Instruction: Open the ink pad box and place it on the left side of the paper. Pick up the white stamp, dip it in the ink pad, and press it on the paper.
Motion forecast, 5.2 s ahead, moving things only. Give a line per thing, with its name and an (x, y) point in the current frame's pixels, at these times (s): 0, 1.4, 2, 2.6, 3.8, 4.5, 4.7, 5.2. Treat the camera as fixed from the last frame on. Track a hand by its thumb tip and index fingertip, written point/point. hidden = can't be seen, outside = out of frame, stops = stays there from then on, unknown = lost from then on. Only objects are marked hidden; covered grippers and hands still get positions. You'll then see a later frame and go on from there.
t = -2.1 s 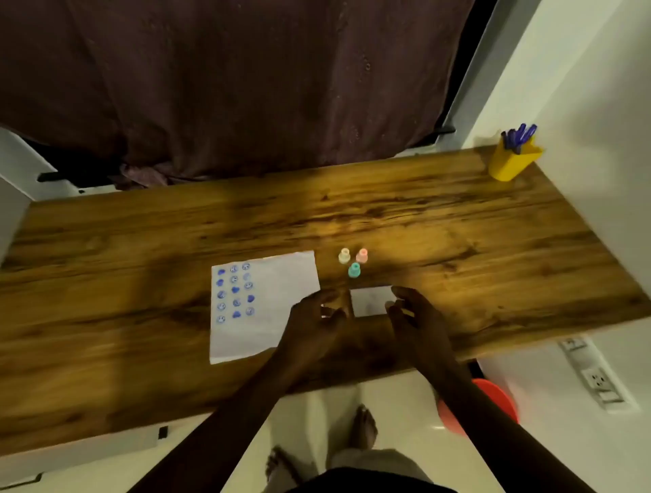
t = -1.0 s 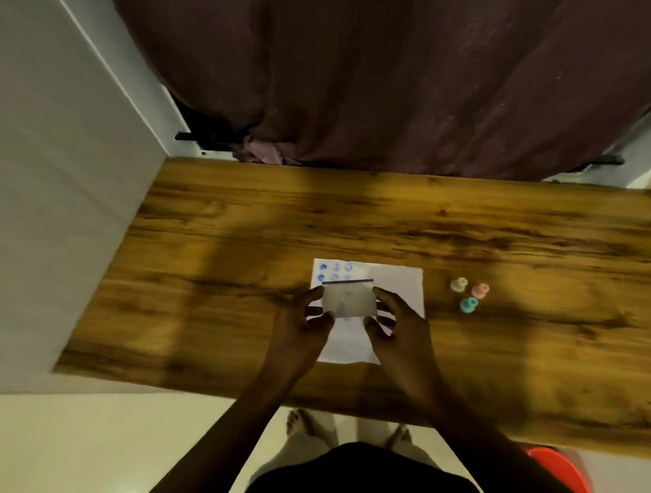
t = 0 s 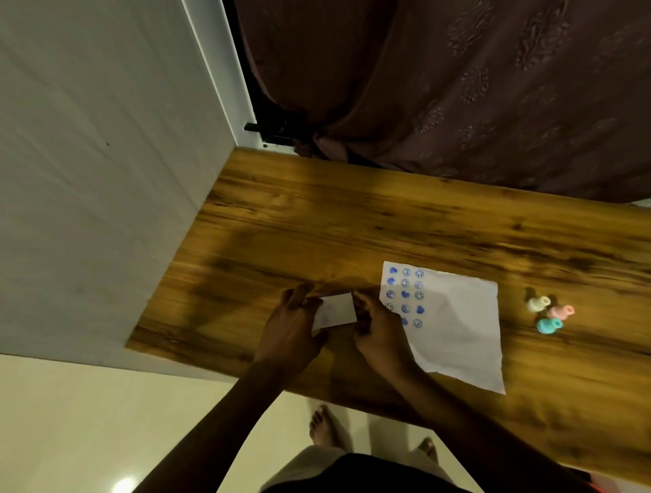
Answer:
ink pad box with white lid: (335, 311) (328, 297) stops
white stamp: (538, 304) (538, 304) (538, 304) (538, 304) (474, 293) (345, 301) (337, 311) (341, 313)
white stamp cap: hidden hidden hidden hidden hidden (296, 297) (273, 302) (281, 309)
left hand: (324, 333)/(321, 301) (312, 276)/(317, 266) (313, 274)/(318, 259) (455, 304)/(458, 291) (476, 302)/(481, 283) (297, 304)/(300, 298) (274, 309)/(275, 301) (282, 318)/(283, 310)
right hand: (350, 323)/(357, 291) (355, 312)/(355, 299) (356, 314)/(362, 297) (494, 316)/(501, 298) (498, 286)/(490, 294) (346, 305)/(343, 287) (334, 309)/(335, 303) (338, 315)/(337, 303)

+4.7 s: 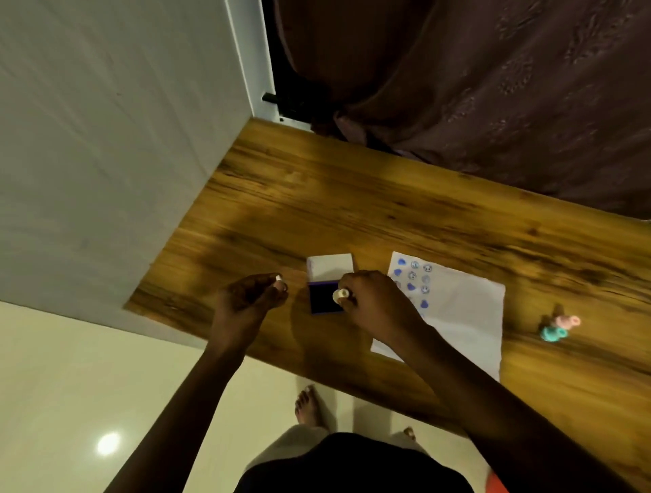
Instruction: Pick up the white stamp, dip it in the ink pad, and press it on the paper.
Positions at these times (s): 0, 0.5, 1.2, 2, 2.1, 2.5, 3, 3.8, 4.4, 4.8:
white stamp: (341, 296) (344, 299) (379, 285) (389, 324) (389, 325) (389, 324) (410, 303) (497, 330) (525, 364) (581, 401)
white stamp cap: (279, 280) (285, 288) (313, 295) (331, 294) (333, 293) (343, 289) (369, 284) (479, 322) (517, 359) hidden
left hand: (279, 286)/(281, 279) (285, 296)/(287, 288) (311, 303)/(314, 289) (330, 303)/(332, 287) (331, 301)/(333, 284) (341, 298)/(342, 281) (367, 293)/(369, 284) (472, 331)/(480, 314) (511, 364)/(535, 353) (503, 368)/(527, 358)
right hand: (339, 294)/(341, 288) (342, 300)/(342, 288) (377, 285)/(377, 277) (384, 329)/(391, 316) (383, 330)/(390, 317) (382, 326)/(390, 311) (404, 307)/(407, 301) (499, 337)/(499, 322) (529, 366)/(523, 360) (579, 400)/(582, 401)

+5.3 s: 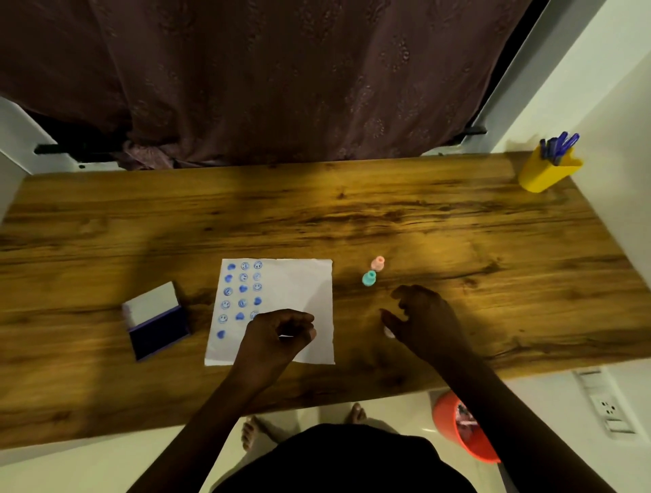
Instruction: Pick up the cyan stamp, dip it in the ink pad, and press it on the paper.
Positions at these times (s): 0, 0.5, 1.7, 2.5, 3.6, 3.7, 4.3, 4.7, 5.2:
cyan stamp: (369, 278) (365, 278) (182, 315) (167, 329) (234, 327) (235, 328) (237, 329) (234, 328) (255, 311)
cyan stamp cap: hidden hidden (157, 349) (94, 353) (159, 343) (159, 341) (162, 336) (152, 331) (202, 319)
left hand: (315, 331)/(316, 321) (296, 322)/(296, 311) (162, 354)/(163, 342) (101, 357)/(108, 346) (158, 351)/(156, 328) (159, 349)/(157, 327) (169, 341)/(158, 322) (164, 335)/(153, 314) (205, 326)/(212, 313)
right hand: (381, 314)/(390, 296) (362, 278)/(365, 270) (172, 322)/(182, 312) (164, 339)/(162, 318) (225, 339)/(232, 323) (225, 338)/(233, 323) (229, 341)/(234, 322) (228, 334)/(233, 316) (258, 311)/(255, 304)

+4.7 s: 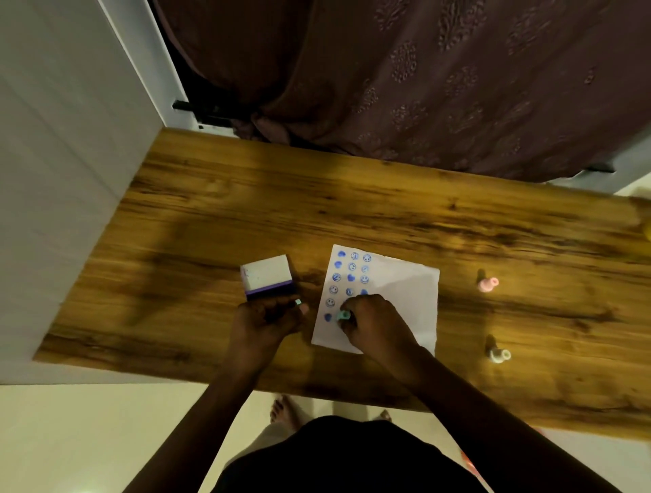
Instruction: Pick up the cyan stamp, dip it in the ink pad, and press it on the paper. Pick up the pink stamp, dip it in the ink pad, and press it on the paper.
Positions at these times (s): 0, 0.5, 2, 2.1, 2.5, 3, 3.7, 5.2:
cyan stamp: (344, 315) (404, 308) (551, 357) (540, 361) (524, 357) stops
pink stamp: (488, 285) (488, 285) (488, 285) (488, 285) (488, 285) (488, 285) (485, 278) (293, 299)
cyan stamp cap: (298, 302) (351, 303) hidden hidden hidden hidden hidden hidden
left hand: (307, 309)/(302, 287) (357, 310)/(357, 299) (503, 334)/(499, 343) (485, 334)/(491, 340) (470, 336)/(477, 340) (462, 328)/(469, 328) (429, 314)/(433, 311) (234, 306)/(241, 303)
right hand: (338, 320)/(341, 303) (406, 308)/(400, 300) (549, 356)/(553, 355) (538, 362)/(540, 358) (521, 360)/(522, 350) (521, 331)/(532, 312) (487, 280)/(490, 278) (288, 299)/(295, 294)

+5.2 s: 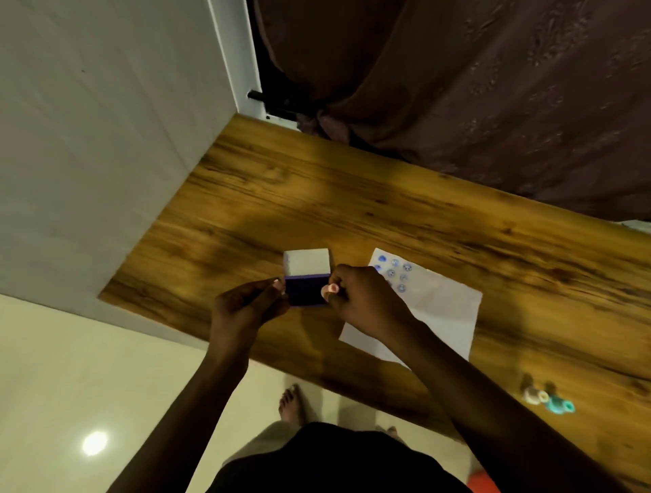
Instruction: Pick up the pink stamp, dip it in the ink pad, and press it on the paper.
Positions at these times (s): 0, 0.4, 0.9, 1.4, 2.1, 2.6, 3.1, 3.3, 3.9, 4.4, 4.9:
pink stamp: (330, 291) (319, 292) (317, 292) (378, 288) (392, 324) (390, 326) (404, 314) (444, 311) (471, 373) (490, 408) (560, 434)
pink stamp cap: (277, 282) (258, 283) (270, 283) (300, 295) (333, 308) (337, 304) (353, 306) (371, 315) (452, 364) (485, 402) hidden
left hand: (276, 284)/(282, 284) (258, 286)/(264, 287) (268, 286)/(276, 285) (301, 300)/(302, 291) (333, 315)/(333, 303) (338, 310)/(342, 299) (354, 311)/(359, 303) (371, 324)/(375, 313) (447, 375)/(461, 355) (480, 410)/(484, 389) (520, 417)/(523, 396)
right hand: (325, 289)/(332, 286) (318, 292)/(318, 281) (318, 298)/(318, 282) (371, 291)/(379, 287) (382, 329)/(389, 319) (381, 334)/(388, 317) (397, 318)/(401, 309) (441, 308)/(442, 308) (472, 376)/(467, 364) (515, 412)/(492, 410) (562, 431)/(562, 436)

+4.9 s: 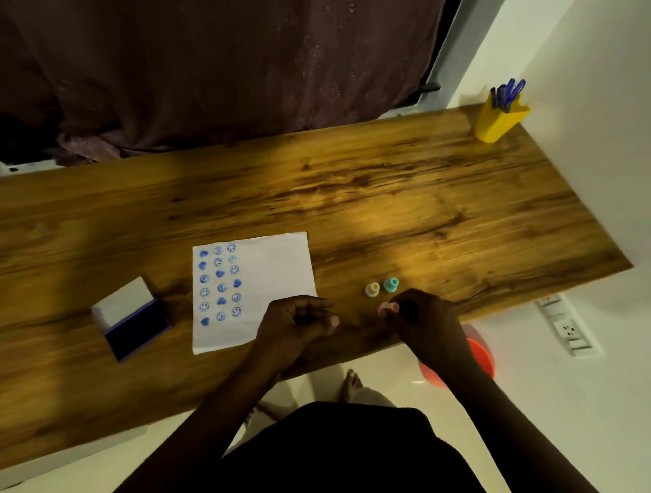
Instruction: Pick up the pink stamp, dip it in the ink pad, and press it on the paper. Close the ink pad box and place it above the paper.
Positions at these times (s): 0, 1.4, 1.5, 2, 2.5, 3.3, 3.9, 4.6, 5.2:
ink pad box with white lid: (131, 318) (131, 318) (131, 318) (131, 318) (131, 318) (133, 317) (126, 321) (139, 335) (145, 340)
left hand: (340, 321)/(338, 303) (272, 301)/(270, 287) (248, 301)/(248, 289) (127, 333)/(121, 324) (64, 339)/(69, 328) (83, 332)/(79, 319) (82, 347)/(77, 317) (93, 352)/(98, 350) (113, 364)/(103, 357)
right hand: (387, 306)/(389, 310) (319, 273)/(323, 272) (293, 272)/(297, 273) (194, 289)/(195, 287) (146, 286)/(151, 287) (151, 292)/(147, 289) (147, 290)/(143, 292) (139, 312)/(151, 309) (159, 326)/(152, 312)

